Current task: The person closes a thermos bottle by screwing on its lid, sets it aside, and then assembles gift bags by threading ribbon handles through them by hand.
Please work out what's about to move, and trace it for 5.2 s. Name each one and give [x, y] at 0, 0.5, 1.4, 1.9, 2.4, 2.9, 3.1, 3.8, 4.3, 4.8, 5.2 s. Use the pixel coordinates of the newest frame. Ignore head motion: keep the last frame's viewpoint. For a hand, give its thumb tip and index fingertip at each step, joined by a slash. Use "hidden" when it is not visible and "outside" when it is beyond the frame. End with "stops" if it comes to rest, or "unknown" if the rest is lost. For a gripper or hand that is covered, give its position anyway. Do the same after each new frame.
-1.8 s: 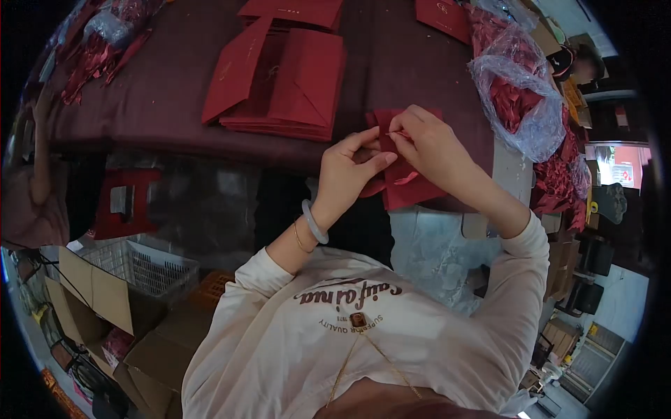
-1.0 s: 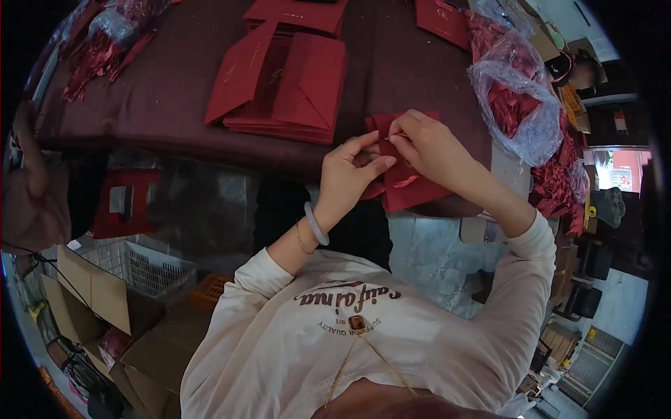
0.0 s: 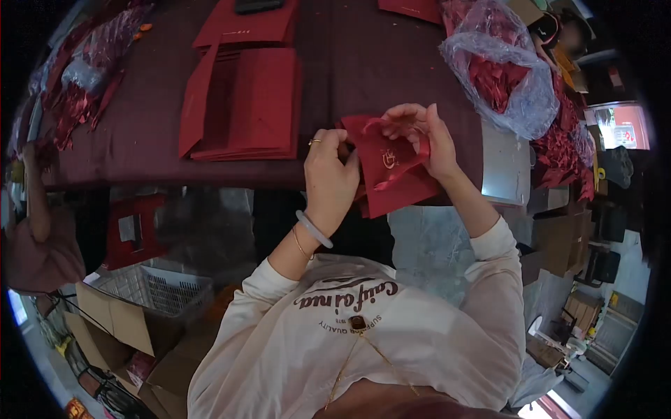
red gift bag with gold logo: [390, 164] [392, 175] [390, 178] [393, 172] [397, 170] [385, 172] [384, 172] [383, 175] [388, 179] [398, 149] [395, 147]
red satin ribbon handle: [409, 162] [409, 175] [366, 168] [369, 175] [374, 182] [372, 181] [372, 183] [362, 189] [372, 182] [380, 175] [378, 159]
left hand: [352, 150]/[345, 136] [342, 169]/[344, 166] [305, 209]/[291, 184] [352, 180]/[351, 155] [356, 178]/[357, 171] [345, 227]/[339, 212] [352, 229]/[348, 219] [350, 236]/[369, 228] [352, 190]/[358, 177] [361, 172]/[367, 162] [326, 212]/[317, 187]
right hand: [433, 101]/[388, 111] [427, 102]/[383, 119] [397, 140]/[384, 139] [377, 193]/[389, 177] [383, 192]/[387, 184] [391, 166]/[380, 158] [391, 153]/[376, 142] [391, 152]/[377, 142] [392, 154]/[377, 144] [411, 212]/[401, 181] [420, 187]/[410, 173]

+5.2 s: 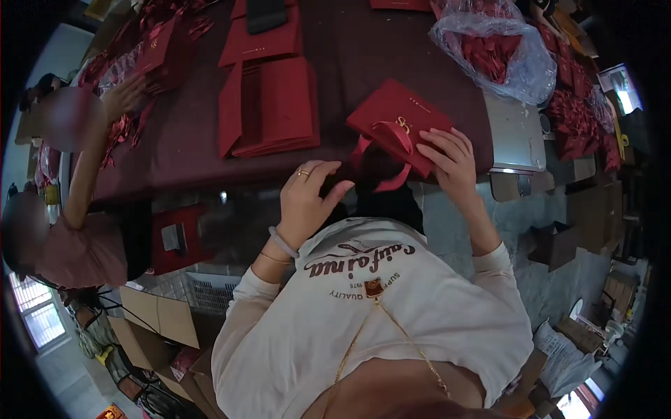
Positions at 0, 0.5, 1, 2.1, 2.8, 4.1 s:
red gift bag with gold logo: [402, 126] [411, 132] [423, 114] hidden [405, 104] [405, 104]
red satin ribbon handle: [390, 138] [400, 149] hidden hidden [364, 77] [364, 77]
left hand: [349, 187]/[339, 166] [350, 168]/[340, 169] [288, 182]/[282, 165] [137, 84]/[153, 80] [170, 83]/[151, 69] [169, 71]/[160, 68]
right hand: [431, 159]/[419, 146] [444, 154]/[435, 142] [444, 75]/[442, 55] [148, 58]/[164, 48] [194, 56]/[186, 51] [192, 5]/[190, 2]

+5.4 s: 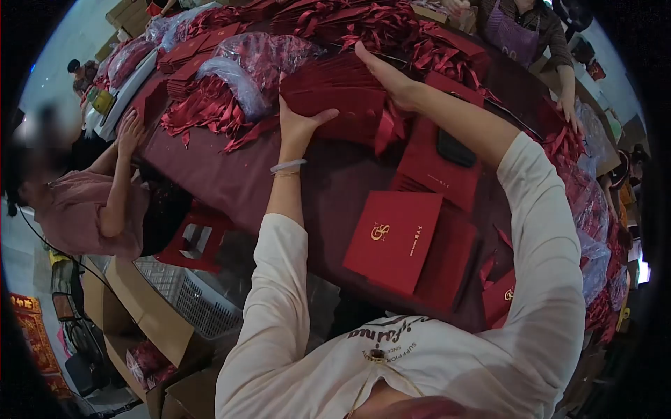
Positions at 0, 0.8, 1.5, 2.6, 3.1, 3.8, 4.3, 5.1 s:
stack of red gift bags with handles: [338, 97] [332, 104] [324, 47] [341, 61] [337, 63] [323, 53] [331, 55] [331, 55]
small orange peel piece: hidden hidden hidden hidden [292, 110] [292, 110] [292, 110] [428, 222]
left hand: [338, 113]/[288, 75] [331, 123]/[303, 85] [300, 48]/[305, 54] [340, 28]/[314, 36] [348, 37]/[333, 32] [365, 53]/[347, 31] [313, 27]/[306, 25] [299, 78]/[295, 81]
right hand: [358, 47]/[357, 61] [355, 121]/[356, 76] outside [450, 83]/[446, 76] [495, 121]/[491, 115] [515, 141]/[512, 135] [572, 225]/[572, 215] [550, 332]/[553, 326]

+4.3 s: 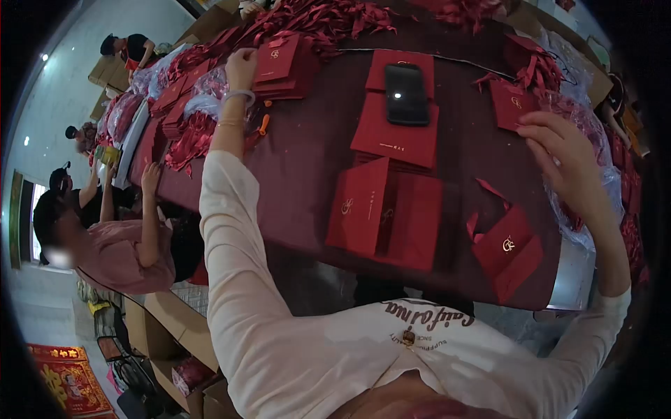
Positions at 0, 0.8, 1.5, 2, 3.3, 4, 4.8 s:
red satin ribbon handle: hidden hidden hidden hidden [580, 214] [610, 275] [520, 274]
small orange peel piece: [264, 124] [396, 187] [523, 270] [591, 283] hidden hidden hidden
left hand: [257, 51]/[252, 50] [268, 94]/[265, 98] [555, 343]/[572, 301] [501, 327]/[504, 321] [486, 277]/[482, 256] [481, 270]/[477, 249] [484, 283]/[483, 257]
right hand: [535, 145]/[529, 134] [558, 277]/[560, 269] [564, 319]/[576, 317] [587, 285]/[586, 281] [578, 216]/[583, 213] [623, 301]/[619, 288] [503, 256]/[498, 250]

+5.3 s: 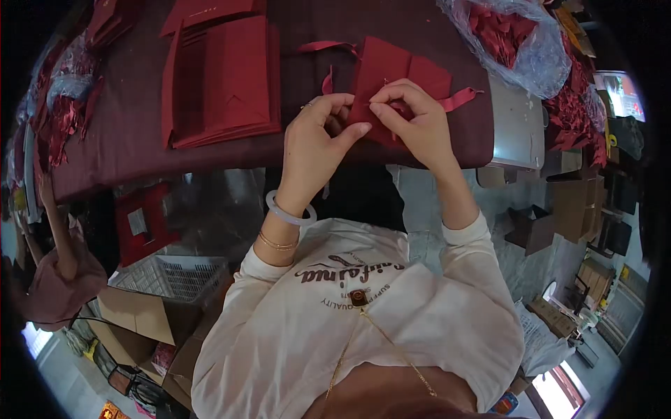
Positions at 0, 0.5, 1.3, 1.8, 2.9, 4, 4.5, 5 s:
red gift bag with gold logo: [398, 89] [399, 90] [398, 91] [407, 99] [416, 109] [403, 118] stops
red satin ribbon handle: [446, 103] [443, 101] [443, 103] [454, 107] [457, 115] [455, 118] [386, 132] [365, 145]
left hand: [365, 128]/[350, 100] [369, 134]/[354, 103] [370, 137]/[358, 108] [371, 142]/[360, 113] [364, 138]/[371, 119] [302, 184]/[301, 180] [340, 172]/[332, 161] [288, 177]/[283, 174]
right hand: [378, 105]/[377, 98] [375, 113]/[377, 105] [375, 118]/[374, 108] [381, 124]/[378, 109] [399, 135]/[395, 121] [387, 145]/[373, 109] stops

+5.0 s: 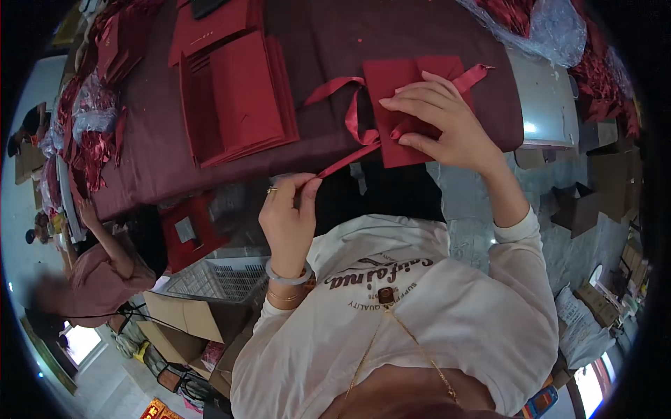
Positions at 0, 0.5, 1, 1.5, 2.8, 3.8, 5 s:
red gift bag with gold logo: [417, 110] [422, 107] [421, 107] [442, 126] [417, 112] [414, 111] [420, 117]
red satin ribbon handle: [383, 142] [420, 120] [433, 108] [458, 123] [429, 137] [423, 138] [424, 145]
left hand: [313, 182]/[307, 179] [376, 122]/[388, 88] [390, 104]/[360, 90] [396, 110]/[383, 95] [385, 111]/[372, 81] [381, 107]/[374, 84] [385, 113]/[373, 84]
right hand: [405, 137]/[387, 104] [440, 113]/[431, 92] [474, 67]/[482, 64] [517, 77]/[510, 55] [399, 83]/[406, 72] [404, 81]/[400, 70] [403, 102]/[396, 88]

